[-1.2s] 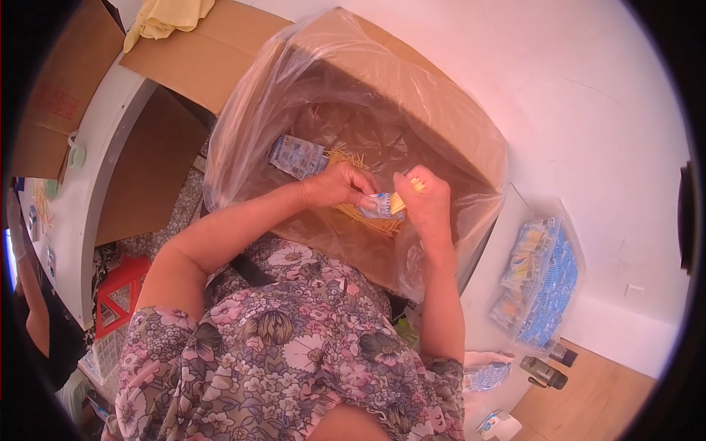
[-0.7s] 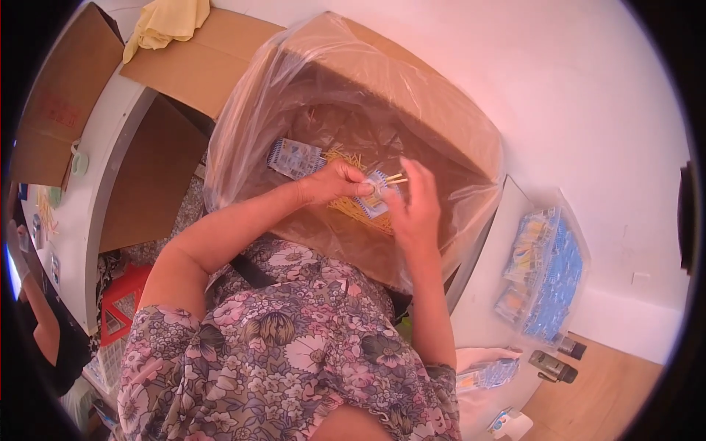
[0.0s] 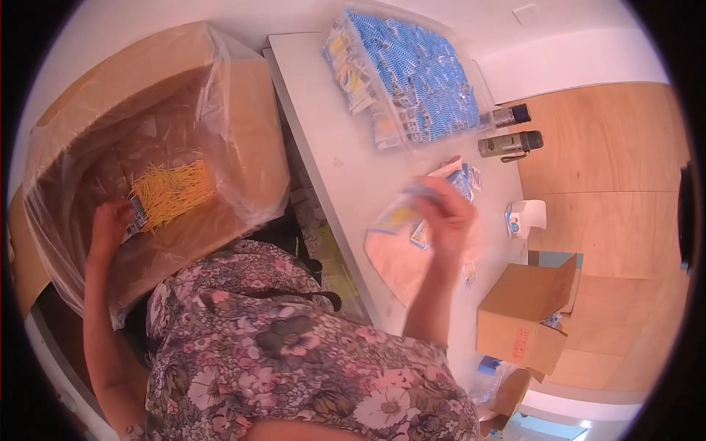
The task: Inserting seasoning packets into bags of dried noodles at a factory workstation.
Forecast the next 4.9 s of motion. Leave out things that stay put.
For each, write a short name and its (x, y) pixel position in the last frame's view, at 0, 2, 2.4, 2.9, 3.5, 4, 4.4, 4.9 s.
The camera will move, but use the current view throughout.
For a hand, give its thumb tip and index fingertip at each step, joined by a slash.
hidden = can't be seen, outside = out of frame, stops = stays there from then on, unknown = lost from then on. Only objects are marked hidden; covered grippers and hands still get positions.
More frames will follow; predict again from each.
small blue-and-white plastic packet: hidden (145, 160) (154, 172) (184, 207) (168, 190) (176, 185) (183, 190) (185, 175)
bunch of yellow sticks: hidden hidden hidden hidden hidden (197, 166) (187, 161) (186, 187)
left hand: (134, 211)/(132, 200) (135, 161)/(137, 161) (147, 167)/(149, 167) (182, 205)/(186, 203) (162, 193)/(171, 192) (167, 190)/(169, 185) (180, 200)/(183, 188) (181, 179)/(189, 179)
right hand: (413, 203)/(415, 185) (228, 163)/(232, 164) (222, 157)/(225, 159) (170, 174)/(170, 172) (203, 185)/(205, 181) (173, 142)/(192, 148) (167, 149)/(182, 151) (187, 163)/(183, 145)

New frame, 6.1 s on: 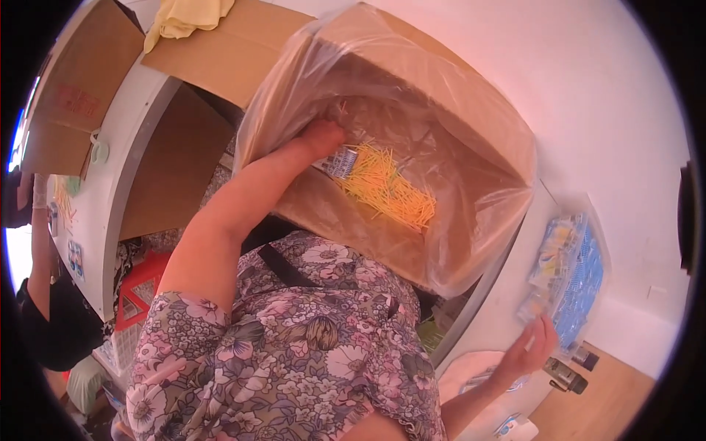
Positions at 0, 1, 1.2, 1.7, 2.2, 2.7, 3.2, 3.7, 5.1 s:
small blue-and-white plastic packet: hidden (394, 136) (398, 137) (393, 148) (398, 209) (385, 213) (401, 215) (416, 195) (405, 238)
bunch of yellow sticks: hidden hidden hidden hidden (422, 172) (418, 180) (415, 178) hidden (421, 214)
left hand: (331, 144)/(335, 143) (389, 134)/(387, 138) (392, 135)/(390, 140) (388, 146)/(386, 149) (393, 203)/(396, 206) (385, 203)/(393, 199) (402, 205)/(408, 205) (414, 186)/(421, 191) (398, 224)/(405, 225)
right hand: (535, 325)/(539, 320) (424, 202)/(424, 202) (421, 206)/(421, 206) (420, 208)/(420, 206) (412, 182)/(412, 183) (429, 171)/(423, 179) (414, 196)/(416, 174) (402, 206)/(419, 165) (424, 192)/(432, 204)

